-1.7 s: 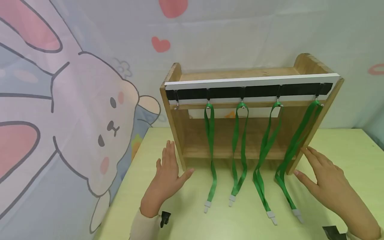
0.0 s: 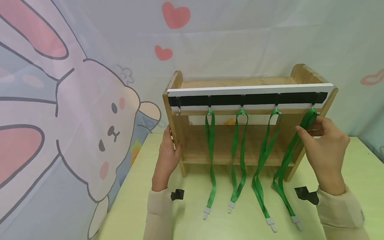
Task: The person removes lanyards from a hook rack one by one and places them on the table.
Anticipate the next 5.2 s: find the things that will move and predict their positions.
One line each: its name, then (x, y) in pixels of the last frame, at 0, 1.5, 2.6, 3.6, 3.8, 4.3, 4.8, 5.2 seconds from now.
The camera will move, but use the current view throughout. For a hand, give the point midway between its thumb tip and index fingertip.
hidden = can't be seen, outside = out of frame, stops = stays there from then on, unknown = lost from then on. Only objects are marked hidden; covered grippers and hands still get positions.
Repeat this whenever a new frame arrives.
green lanyard: (286, 164) (294, 174) (289, 192) (282, 199) (280, 200) (281, 201) (277, 198) (277, 198)
right hand: (295, 124) (305, 139) (284, 165) (274, 183) (274, 185) (274, 184) (277, 177) (279, 167)

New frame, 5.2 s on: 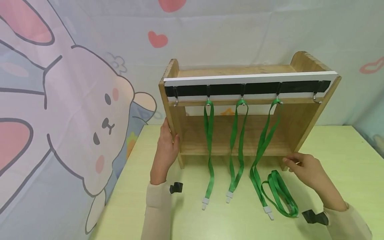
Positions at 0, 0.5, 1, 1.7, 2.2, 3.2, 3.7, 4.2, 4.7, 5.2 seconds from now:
green lanyard: (258, 157) (258, 157) (258, 157) (256, 156) (256, 156) (260, 164) (265, 171) (263, 178) (259, 180) (254, 183)
right hand: (277, 158) (277, 142) (271, 129) (259, 121) (262, 118) (269, 134) (269, 141) (263, 150) (256, 155) (248, 163)

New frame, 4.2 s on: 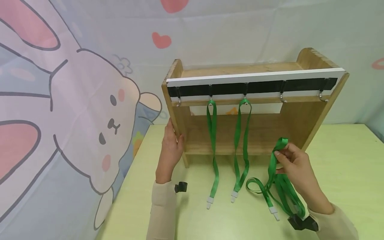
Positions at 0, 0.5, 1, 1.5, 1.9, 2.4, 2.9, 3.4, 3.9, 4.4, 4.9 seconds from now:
green lanyard: (268, 179) (264, 181) (259, 184) (257, 189) (256, 194) (256, 196) (256, 197) (255, 200) stops
right hand: (268, 150) (260, 155) (253, 163) (251, 173) (250, 180) (253, 185) (254, 181) (258, 163) (257, 145) (250, 129) (241, 123)

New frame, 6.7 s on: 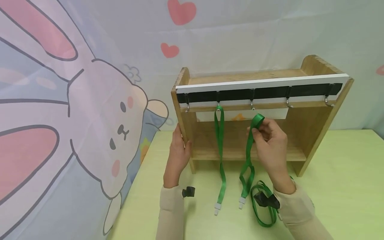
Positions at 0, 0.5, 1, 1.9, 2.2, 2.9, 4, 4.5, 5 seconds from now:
green lanyard: (248, 161) (247, 167) (243, 173) (243, 180) (242, 183) (243, 189) stops
right hand: (248, 126) (247, 135) (241, 147) (239, 160) (238, 165) (240, 174) (242, 172) (244, 168) (244, 164)

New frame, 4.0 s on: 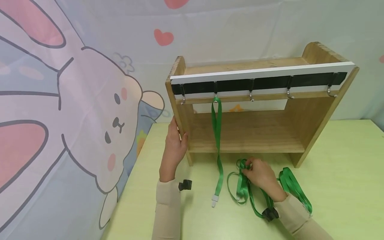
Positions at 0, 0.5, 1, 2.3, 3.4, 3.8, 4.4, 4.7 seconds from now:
green lanyard: (241, 183) (231, 189) stops
right hand: (240, 165) (242, 161) (242, 157) (232, 129) (215, 118) (212, 117) (210, 119) (209, 126)

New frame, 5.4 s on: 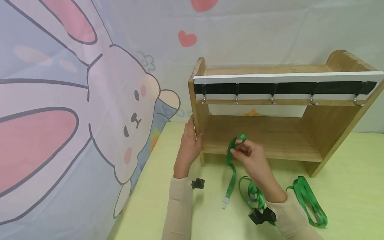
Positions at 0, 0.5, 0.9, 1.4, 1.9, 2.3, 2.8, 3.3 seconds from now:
green lanyard: (232, 167) (228, 174) (227, 178) (225, 180) (224, 182) stops
right hand: (227, 148) (230, 162) (227, 165) (222, 171) (222, 175) (225, 178) (225, 177) (227, 171)

